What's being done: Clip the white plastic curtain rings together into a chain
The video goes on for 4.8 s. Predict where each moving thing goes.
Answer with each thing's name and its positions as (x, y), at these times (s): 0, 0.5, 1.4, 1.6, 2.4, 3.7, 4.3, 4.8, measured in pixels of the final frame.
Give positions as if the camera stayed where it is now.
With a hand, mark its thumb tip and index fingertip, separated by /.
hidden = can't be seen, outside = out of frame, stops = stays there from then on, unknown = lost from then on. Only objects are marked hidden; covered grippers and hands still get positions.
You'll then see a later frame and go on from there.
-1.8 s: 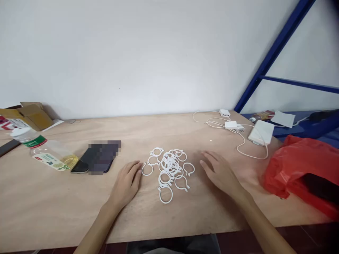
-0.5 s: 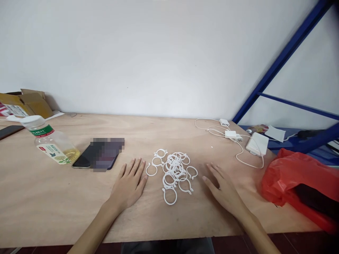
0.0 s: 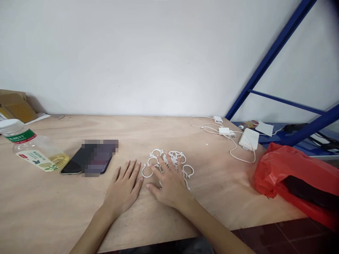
pile of white curtain rings: (171, 165) (177, 150) (174, 142) stops
white curtain ring: (147, 171) (147, 171) (156, 152) (161, 153) (166, 159) (164, 162) (155, 164) (155, 162)
white curtain ring: hidden hidden hidden hidden hidden (178, 149) (178, 149) (162, 153)
left hand: (141, 179)/(141, 163) (142, 177)/(145, 165) (160, 154)/(157, 154) (159, 154)/(157, 154) (161, 160)/(163, 158) (171, 163)/(175, 162) (156, 165)/(161, 160) (166, 157)/(161, 147)
right hand: (148, 184)/(149, 166) (165, 151)/(164, 147) (177, 152)/(180, 148) (169, 159)/(166, 151) (171, 153)/(168, 153) (166, 159)/(163, 159) (172, 151)/(173, 145) (165, 158)/(162, 161)

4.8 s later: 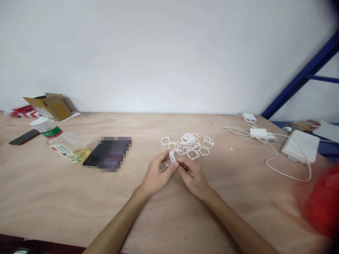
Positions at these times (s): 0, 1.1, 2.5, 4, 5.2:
white curtain ring: (173, 157) (168, 174) (144, 164) stops
white curtain ring: hidden (194, 155) (187, 170) (181, 168) (167, 170)
left hand: (177, 162)/(173, 149) (168, 176)/(173, 168) (192, 178)/(189, 165) (181, 161)/(186, 168) (169, 168)/(169, 157)
right hand: (176, 163)/(173, 166) (195, 156)/(195, 151) (183, 163)/(184, 168) (182, 167)/(177, 156) (194, 152)/(191, 152)

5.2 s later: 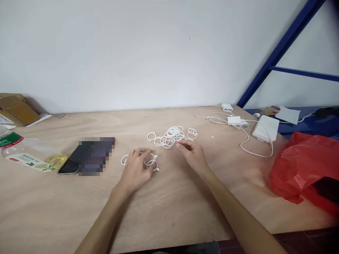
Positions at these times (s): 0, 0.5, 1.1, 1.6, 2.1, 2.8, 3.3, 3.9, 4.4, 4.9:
white curtain ring: (152, 165) (152, 165) (137, 162) stops
white curtain ring: hidden (177, 144) (161, 143) (166, 156) (153, 158) hidden hidden (144, 157) stops
white curtain ring: hidden hidden hidden hidden hidden (176, 145) (181, 143) (167, 153) (162, 154) (167, 158)
left hand: (155, 163)/(155, 152) (156, 167)/(161, 159) (166, 146)/(169, 147) (172, 161)/(173, 155) (151, 162)/(160, 151) (159, 158)/(164, 152) (163, 153)/(166, 151) (172, 159)/(173, 150) (169, 159)/(168, 146) (173, 163)/(175, 152)
right hand: (177, 144)/(175, 144) (173, 149)/(171, 145) (163, 155)/(160, 152) (167, 150)/(164, 152) (168, 151)/(166, 147) (174, 146)/(174, 149) (180, 142)/(181, 146) (165, 154)/(170, 152) (167, 150)/(166, 146) (168, 151)/(166, 154)

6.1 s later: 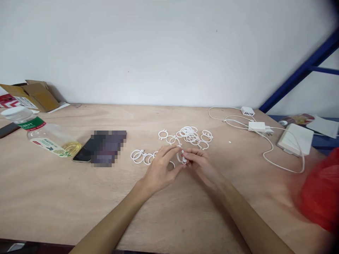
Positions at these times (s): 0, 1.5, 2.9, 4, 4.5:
white curtain ring: (182, 157) (174, 162) (173, 169) stops
white curtain ring: hidden hidden (185, 158) (176, 166) (181, 169)
white curtain ring: hidden hidden hidden (200, 145) (209, 142)
left hand: (183, 164)/(184, 149) (174, 169)/(184, 159) (187, 166)/(189, 155) (172, 171)/(183, 160) (174, 163)/(182, 156)
right hand: (182, 152)/(183, 157) (184, 148)/(181, 144) (181, 155)/(180, 153) (197, 147)/(196, 142) (206, 139)/(203, 138)

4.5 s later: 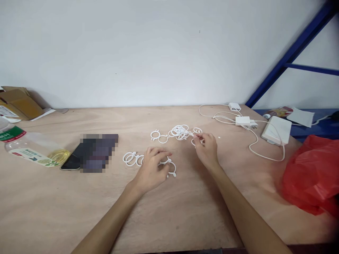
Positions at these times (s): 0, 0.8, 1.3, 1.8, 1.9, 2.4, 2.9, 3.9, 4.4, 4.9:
white curtain ring: (198, 140) (168, 148) (175, 159) (175, 159) (174, 159) (165, 161) (163, 160) stops
white curtain ring: hidden (197, 143) (197, 143) (197, 143) (197, 143) (196, 143) (171, 156) (172, 155) (172, 156) (172, 158)
left hand: (165, 163)/(173, 155) (171, 152)/(169, 144) (177, 161)/(179, 160) (175, 164)/(178, 164) (175, 164)/(177, 161) (170, 163)/(166, 158) (176, 162)/(172, 151) (168, 151)/(170, 159) (169, 153)/(167, 163) (170, 154)/(166, 165)
right hand: (196, 136)/(194, 136) (172, 154)/(169, 157) (174, 149)/(173, 156) (174, 151)/(173, 159) (173, 150)/(171, 158) (203, 151)/(197, 147) (178, 158)/(176, 158) (177, 150)/(176, 155) (176, 151)/(176, 161) (173, 154)/(178, 163)

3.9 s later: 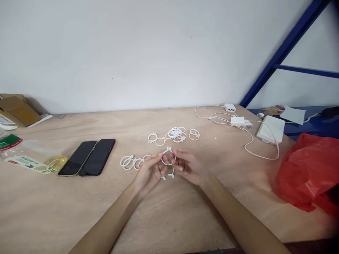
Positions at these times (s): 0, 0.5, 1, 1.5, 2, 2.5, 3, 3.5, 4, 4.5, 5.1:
white curtain ring: hidden hidden hidden hidden hidden hidden hidden hidden hidden (177, 144) (165, 156)
left hand: (164, 153)/(166, 162) (165, 156)/(163, 165) (166, 157)/(162, 168) (166, 153)/(162, 166) (168, 157)/(162, 171) (121, 146)/(115, 136) (122, 147)/(116, 137) (151, 148)/(150, 139) (168, 160)/(172, 151) (166, 162)/(168, 150) (166, 160)/(172, 155)
right hand: (173, 152)/(172, 157) (172, 153)/(172, 163) (169, 157)/(174, 165) (167, 153)/(172, 163) (167, 157)/(172, 168) (173, 148)/(177, 158) (175, 146)/(179, 156) (174, 145)/(176, 153) (165, 152)/(166, 150) (173, 148)/(171, 143) (165, 150)/(163, 153)

